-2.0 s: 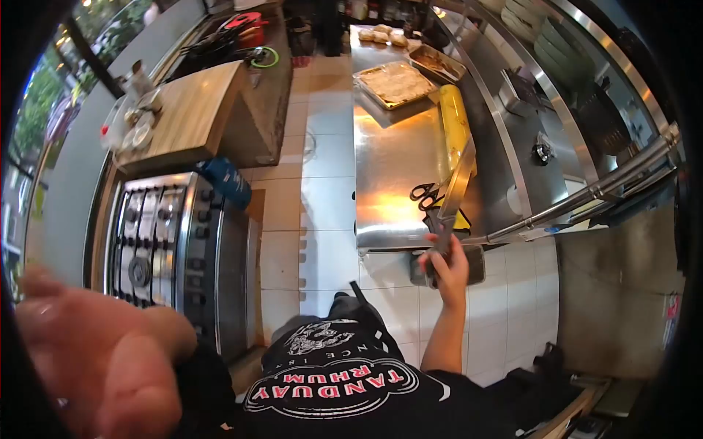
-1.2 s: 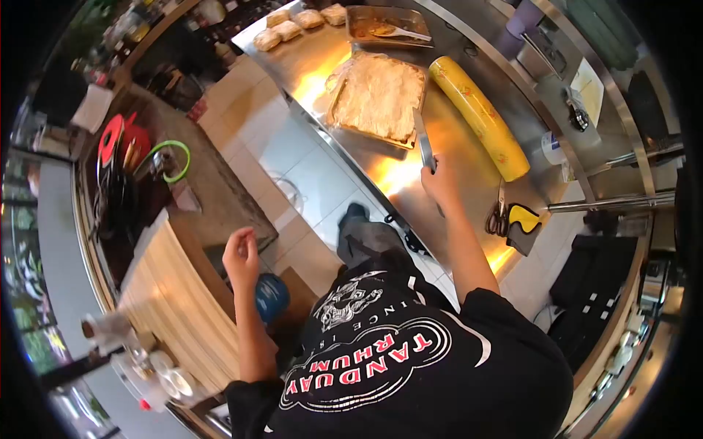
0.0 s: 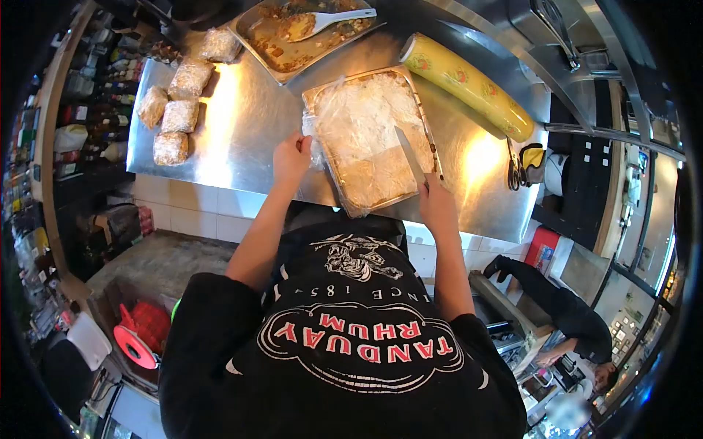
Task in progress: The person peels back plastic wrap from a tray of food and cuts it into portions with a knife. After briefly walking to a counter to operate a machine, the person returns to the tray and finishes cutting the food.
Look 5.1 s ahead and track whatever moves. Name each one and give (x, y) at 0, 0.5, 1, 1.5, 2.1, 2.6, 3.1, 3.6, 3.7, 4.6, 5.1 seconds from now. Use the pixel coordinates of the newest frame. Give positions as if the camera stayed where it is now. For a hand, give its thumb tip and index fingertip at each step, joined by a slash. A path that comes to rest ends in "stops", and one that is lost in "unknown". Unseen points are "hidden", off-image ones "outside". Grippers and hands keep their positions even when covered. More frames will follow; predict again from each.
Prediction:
kitchen knife with dark handle: (413, 161) (396, 108) (394, 105) (393, 101) (391, 102) (391, 99) (391, 96) (363, 112) stops
left hand: (310, 137)/(304, 142) (290, 139)/(291, 143) (308, 135)/(300, 134) (312, 136)/(301, 134) (320, 135)/(319, 138) (321, 135)/(321, 142) (315, 135)/(317, 140) (298, 146)/(296, 144) (300, 142)/(290, 137) (307, 116)/(296, 110) (292, 115)/(290, 115)
right hand: (422, 183)/(427, 177) (404, 129)/(410, 125) (402, 124)/(403, 123) (400, 119)/(401, 119) (398, 122)/(401, 116) (398, 112)/(400, 107) (401, 115)/(405, 109) (376, 142)/(379, 137) (374, 140)/(378, 135) (369, 137)/(372, 136) (367, 131)/(370, 131)

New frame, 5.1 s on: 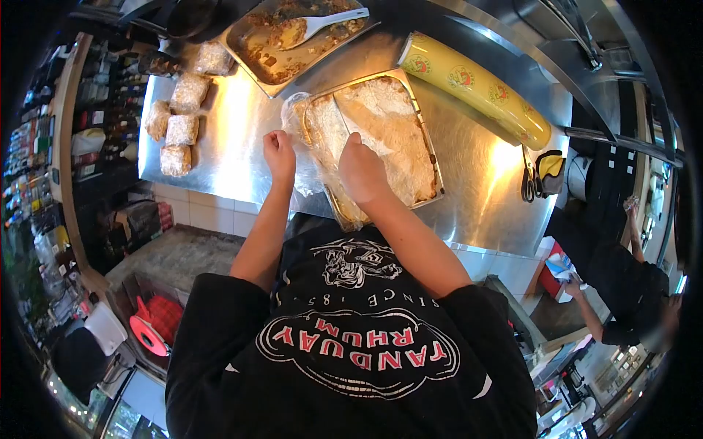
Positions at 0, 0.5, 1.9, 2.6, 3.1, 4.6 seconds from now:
kitchen knife with dark handle: (346, 123) (343, 118) (338, 125) (342, 131) (345, 136) (381, 113)
clear plastic wrap sheet: (299, 132) (303, 119) (305, 110) stops
left hand: (282, 129)/(281, 128) (296, 116)/(296, 122) (301, 114)/(304, 124) stops
right hand: (351, 148)/(357, 146) (347, 141)/(355, 135) (347, 142)/(353, 143) (348, 155)/(355, 149) (350, 160)/(357, 155) (393, 133)/(400, 128)

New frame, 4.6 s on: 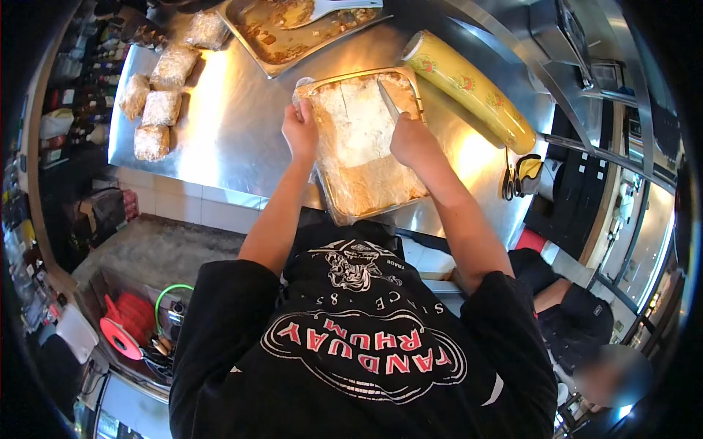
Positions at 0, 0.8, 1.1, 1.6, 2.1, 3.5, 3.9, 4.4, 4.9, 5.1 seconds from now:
kitchen knife with dark handle: (390, 106) (387, 106) (389, 107) (401, 110) (391, 114) (397, 133) (403, 130) (393, 185) (193, 167) (118, 154)
left hand: (305, 98)/(304, 110) (303, 99)/(302, 109) (306, 97)/(305, 109) (308, 92)/(308, 105) (308, 95)/(310, 103) (309, 93)/(308, 102) (306, 91)/(301, 106) (238, 181)/(240, 178) (147, 252)/(151, 250) (110, 238)/(115, 234)
right hand: (402, 128)/(406, 124) (396, 122)/(401, 121) (402, 120)/(405, 121) (424, 130)/(431, 139) (397, 130)/(402, 125) (403, 158)/(403, 159) (406, 150)/(407, 146) (383, 210)/(394, 197) (191, 185)/(200, 164) (126, 182)/(128, 163)

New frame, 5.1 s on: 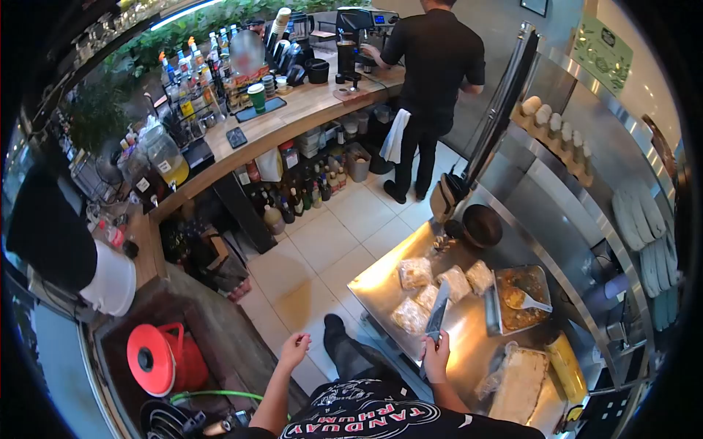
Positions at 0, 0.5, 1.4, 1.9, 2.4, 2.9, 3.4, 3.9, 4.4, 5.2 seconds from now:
kitchen knife with dark handle: (437, 315) (383, 214) (414, 175) (421, 151) (421, 149) (408, 171) (335, 277) (319, 408) (443, 437) (538, 399)
left hand: (306, 334)/(307, 334) (300, 202)/(299, 202) (376, 75)/(377, 70) (380, 28)/(381, 22) (380, 26)/(380, 21) (380, 157)/(383, 157) (333, 225)/(332, 223) (331, 285)/(331, 281) (460, 386)/(453, 386) (502, 379)/(495, 381)
right hand: (430, 335)/(437, 326) (374, 231)/(381, 227) (400, 178)/(408, 177) (407, 149)/(417, 157) (406, 149)/(412, 154) (389, 170)/(393, 174) (309, 273)/(320, 282) (300, 394)/(307, 402) outside (537, 411)/(538, 413)

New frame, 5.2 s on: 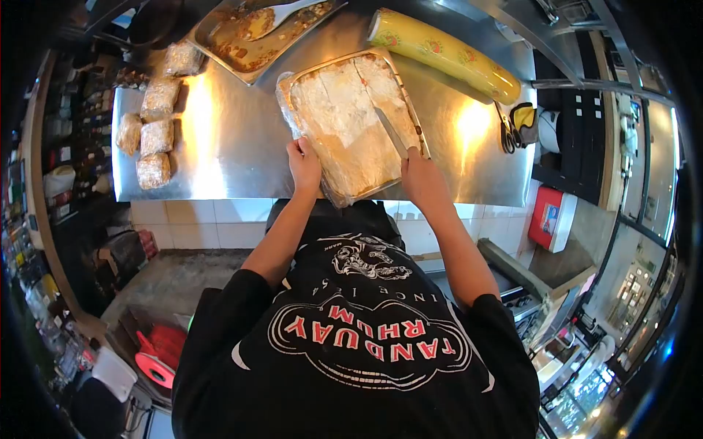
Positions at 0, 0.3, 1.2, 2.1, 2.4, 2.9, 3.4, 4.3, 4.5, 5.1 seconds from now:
kitchen knife with dark handle: (393, 135) (390, 136) (384, 114) (381, 105) (378, 103) (377, 99) (384, 118) (385, 133) (386, 134) (388, 140)
metal tray of cream-topped food: (354, 126) (352, 127) (344, 124) (341, 120) (346, 116) (343, 115) (346, 120) stops
left hand: (304, 136)/(304, 140) (304, 136)/(306, 140) (302, 135)/(307, 142) (300, 124)/(303, 128) (301, 124)/(304, 129) stops
right hand: (405, 158)/(414, 158) (404, 155)/(411, 156) (398, 114)/(411, 121) (397, 118)/(406, 124) (392, 118)/(399, 123) (391, 113)/(399, 119) (397, 134)/(403, 142) (391, 148)/(396, 144) (395, 150)/(397, 145) (403, 154)/(410, 164)

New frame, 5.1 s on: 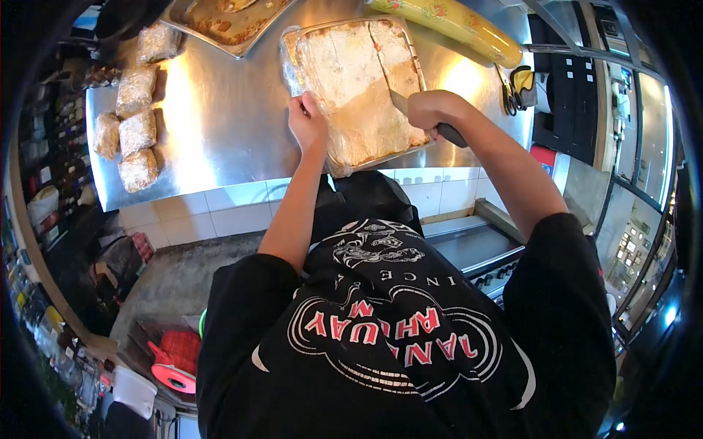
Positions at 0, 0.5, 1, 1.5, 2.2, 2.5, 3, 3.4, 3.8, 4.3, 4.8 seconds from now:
kitchen knife with dark handle: (404, 106) (400, 121) (407, 136) (413, 143) (419, 134) (425, 134) (422, 158) (423, 157) (436, 124) (360, 74) (351, 61)
left hand: (308, 91)/(309, 99) (309, 89)/(311, 98) (308, 92)/(309, 99) (308, 92)/(309, 100) (305, 95)/(307, 100) (301, 97)/(305, 102) (302, 105)/(303, 107) (319, 119)/(316, 119) (295, 109)/(296, 115) (308, 73)/(294, 77) (306, 74)/(300, 81)
right hand: (421, 121)/(429, 131) (406, 133)/(408, 125) (418, 158)/(419, 153) (425, 166)/(431, 169) (434, 140)/(438, 140) (447, 122)/(453, 122) (425, 152)/(430, 161) (447, 153)/(439, 156) (458, 150)/(458, 146) (369, 97)/(377, 91) (365, 85)/(371, 77)

